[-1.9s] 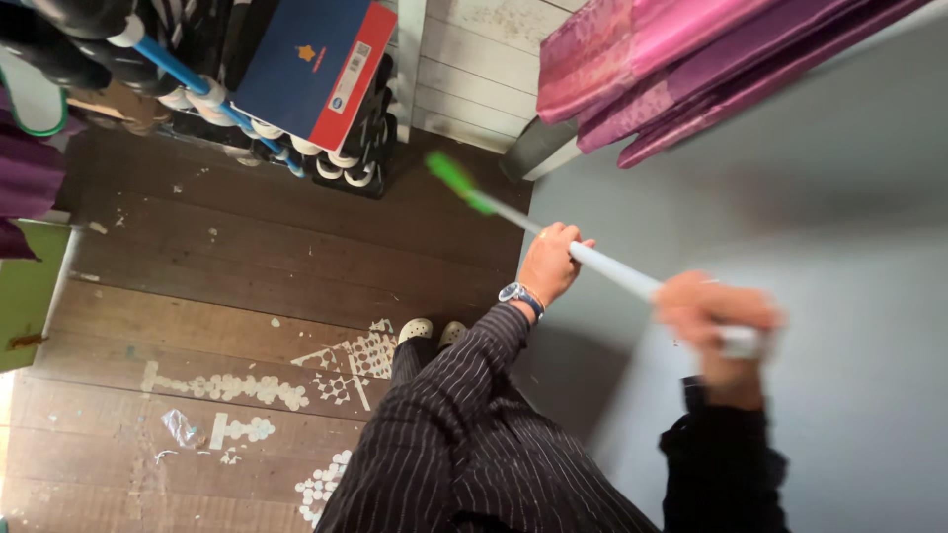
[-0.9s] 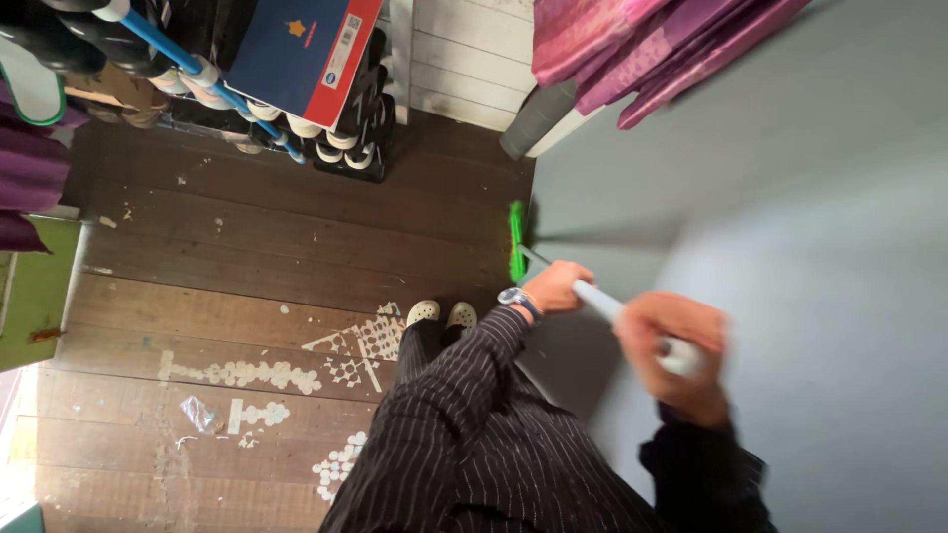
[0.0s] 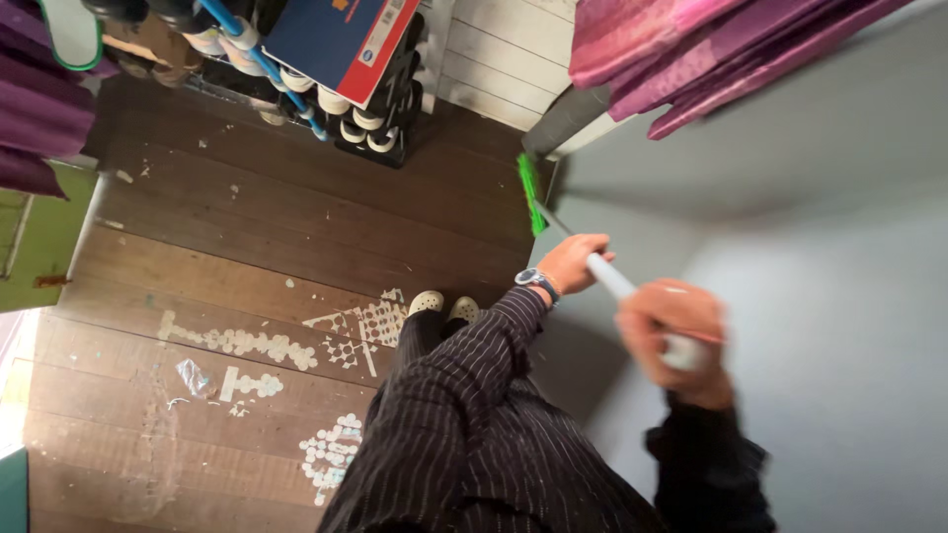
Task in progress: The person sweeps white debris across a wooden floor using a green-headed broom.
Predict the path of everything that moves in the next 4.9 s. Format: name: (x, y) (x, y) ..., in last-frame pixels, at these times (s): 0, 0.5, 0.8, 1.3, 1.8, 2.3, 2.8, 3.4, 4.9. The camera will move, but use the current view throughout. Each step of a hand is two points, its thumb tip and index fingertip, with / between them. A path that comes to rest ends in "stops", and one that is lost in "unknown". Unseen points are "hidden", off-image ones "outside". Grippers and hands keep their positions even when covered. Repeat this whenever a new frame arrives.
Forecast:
green-headed broom with white handle: (590, 258) (489, 273) (593, 275) (472, 288) (456, 270) (507, 242) (401, 256) (304, 221) (147, 135)
left hand: (614, 256)/(596, 258) (496, 273)/(493, 272) (608, 268)/(601, 261) (486, 287)/(489, 274) (465, 262)/(458, 254) (527, 232)/(523, 210) (417, 253)/(400, 230) (351, 217)/(338, 195) (231, 122)/(206, 101)
right hand: (630, 319)/(640, 324) (622, 256)/(626, 278) (790, 305)/(804, 324) (560, 293)/(572, 307) (586, 234)/(590, 250) (557, 262)/(571, 264) (527, 199)/(524, 207) (305, 174)/(358, 181) (113, 135)/(151, 135)

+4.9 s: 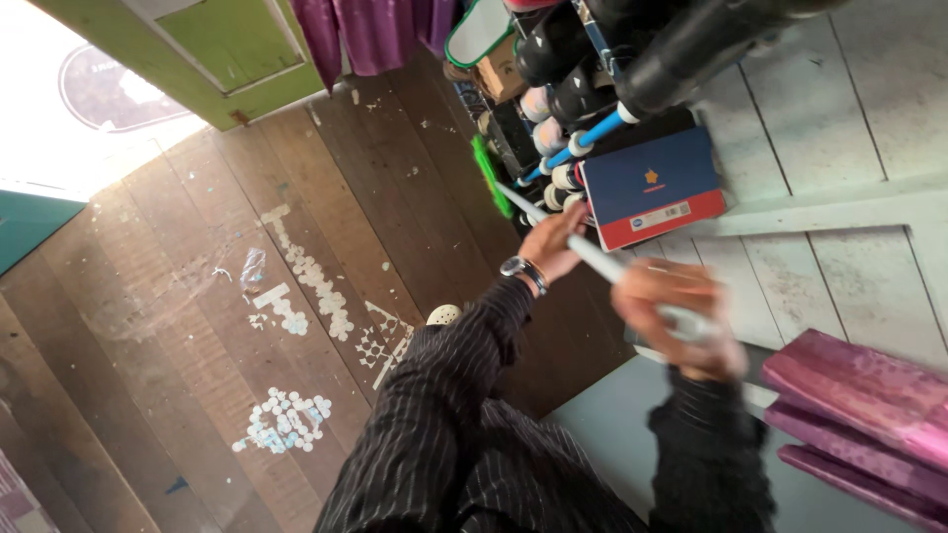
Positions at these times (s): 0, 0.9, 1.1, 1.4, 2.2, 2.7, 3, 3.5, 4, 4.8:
green-headed broom with white handle: (572, 241) (568, 298) (515, 285) (523, 271) (452, 254) (461, 253) (408, 315) (367, 287) (386, 300) (414, 317)
left hand: (583, 242)/(584, 218) (576, 307)/(586, 281) (515, 290)/(521, 264) (525, 278)/(529, 236) (458, 254)/(462, 218) (471, 247)/(466, 240) (412, 285)/(403, 277) (379, 233)/(374, 229) (407, 258)/(385, 247) (427, 280)/(409, 275)
right hand: (648, 307)/(667, 325) (630, 344)/(644, 351) (623, 313)/(638, 328) (698, 295)/(700, 310) (551, 267)/(568, 272) (601, 89)/(596, 113) (402, 248)/(425, 244) (421, 281)/(422, 267) (396, 280)/(415, 254) (395, 251)/(424, 248)

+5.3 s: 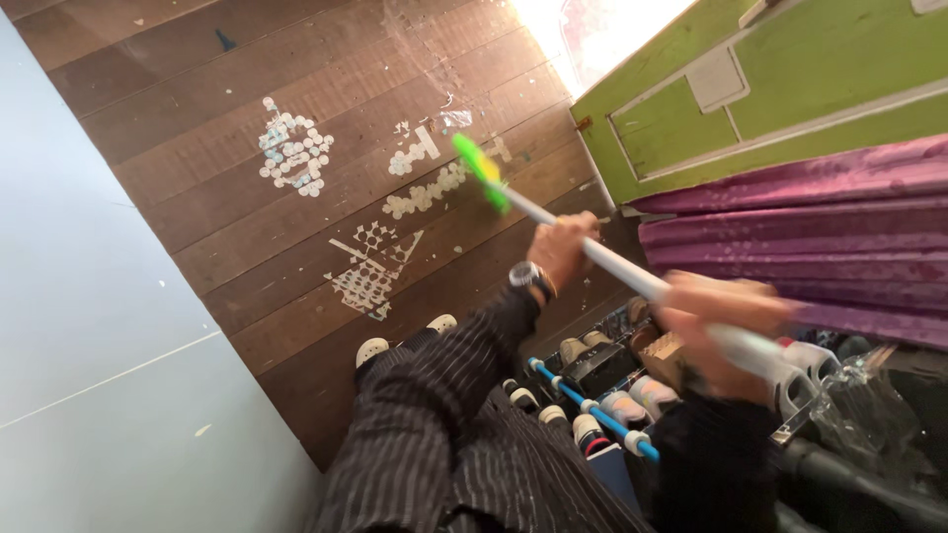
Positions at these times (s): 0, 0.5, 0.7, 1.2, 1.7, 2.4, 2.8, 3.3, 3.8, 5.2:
green-headed broom with white handle: (585, 244) (560, 263) (566, 234) (481, 252) (484, 140) (426, 144) (468, 63) (418, 128) (475, 49) outside
left hand: (594, 243)/(593, 233) (563, 268)/(571, 245) (576, 227)/(578, 217) (482, 259)/(481, 256) (509, 160)/(518, 148) (442, 188)/(452, 176) (507, 110)/(513, 99) (436, 177)/(444, 167) (516, 97)/(518, 86) (472, 60)/(483, 42)
right hand: (706, 273)/(732, 276) (669, 276)/(700, 300) (626, 283)/(631, 294) (644, 246)/(639, 265) (541, 125)/(542, 141) (529, 90)/(529, 106) (461, 34)/(469, 39) (538, 67)/(535, 81) (478, 7)/(478, 9) outside

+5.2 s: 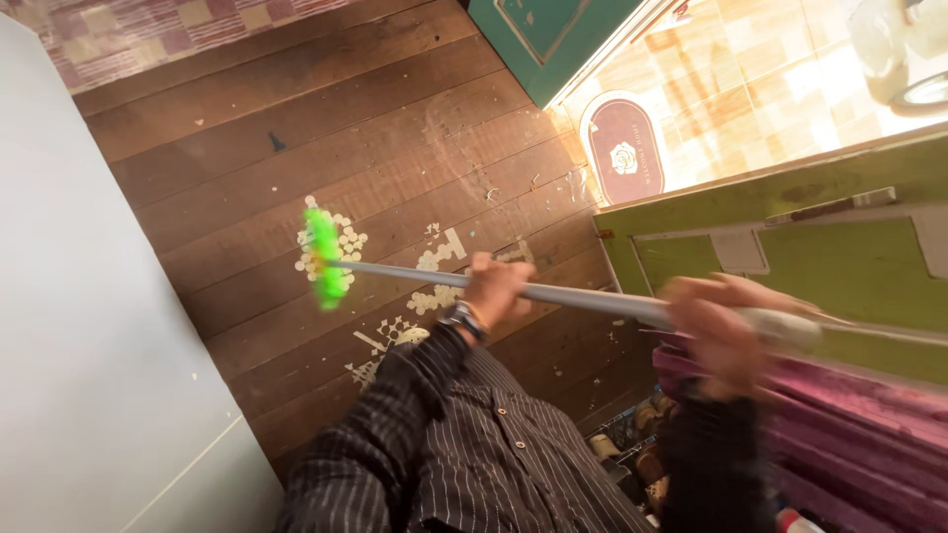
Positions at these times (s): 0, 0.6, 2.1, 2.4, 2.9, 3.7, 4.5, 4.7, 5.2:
green-headed broom with white handle: (524, 290) (576, 264) (398, 141) (456, 116) (470, 69) (521, 72) (511, 84) (517, 75) (411, 48)
left hand: (523, 298)/(535, 284) (585, 271)/(594, 261) (406, 161)/(407, 162) (476, 162)/(478, 159) (477, 145)/(496, 125) (524, 160)/(544, 141) (532, 154)/(547, 135) (528, 150)/(538, 131) (425, 88)/(422, 95)
right hand: (684, 301)/(674, 311) (654, 300)/(655, 312) (491, 132)/(484, 125) (495, 77)/(494, 74) outside outside (499, 38)/(511, 34) (571, 17)/(571, 18) (482, 30)/(482, 34)

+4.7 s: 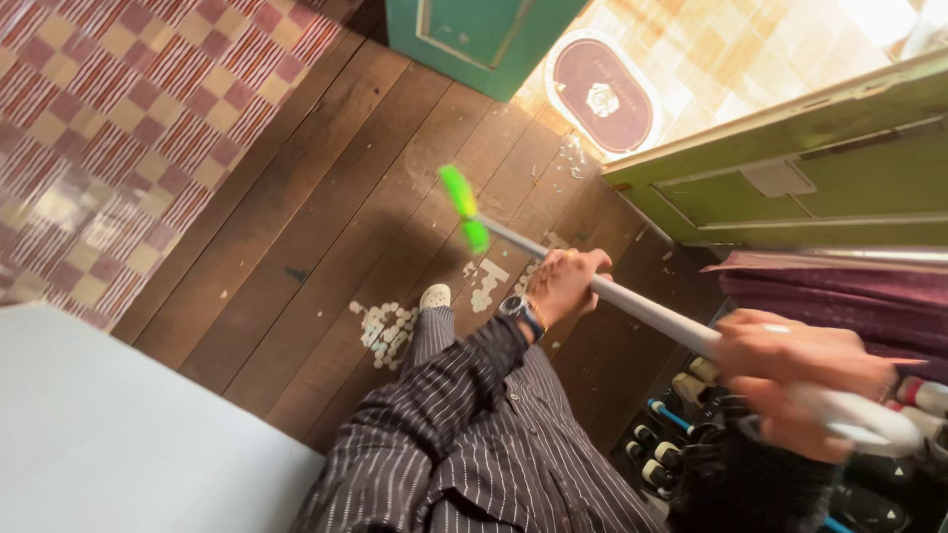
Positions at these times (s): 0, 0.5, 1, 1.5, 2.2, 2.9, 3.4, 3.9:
green-headed broom with white handle: (595, 283) (438, 235) (601, 165) (467, 122) (535, 63) (588, 85) (540, 99) (592, 112)
left hand: (599, 285)/(599, 262) (444, 227)/(442, 231) (598, 192)/(608, 164) (464, 125)/(464, 129) (527, 110)/(527, 104) (573, 143)/(589, 128) (531, 153)/(541, 147) (580, 156)/(585, 146)
right hand: (721, 366)/(723, 370) (537, 250)/(536, 250) (800, 112)/(786, 132) (576, 107)/(572, 108) (704, 32)/(696, 39) (721, 96)/(717, 95) (624, 81)/(621, 94) (772, 136)/(769, 117)

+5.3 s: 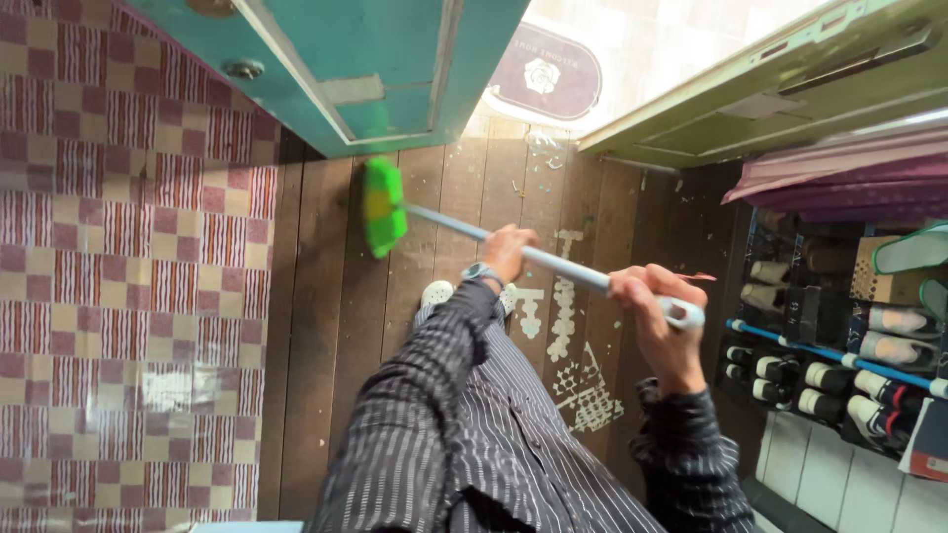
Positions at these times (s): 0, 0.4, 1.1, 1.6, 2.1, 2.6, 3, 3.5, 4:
green-headed broom with white handle: (524, 252) (616, 274) (658, 248) (618, 290) (627, 188) (711, 266) (687, 218) (766, 333) (712, 221)
left hand: (524, 257)/(534, 249) (619, 270)/(619, 263) (655, 244)/(661, 230) (604, 290)/(614, 282) (619, 182)/(615, 175) (681, 274)/(690, 264) (664, 208)/(665, 203) (723, 362)/(744, 352) (662, 234)/(678, 224)
right hand: (631, 284)/(622, 301) (826, 356)/(812, 367) (796, 332)/(795, 339) (766, 273)/(797, 294) (692, 235)/(704, 245) (928, 265)/(925, 286) (784, 294)/(794, 303) (886, 329)/(890, 334) (857, 287)/(838, 303)

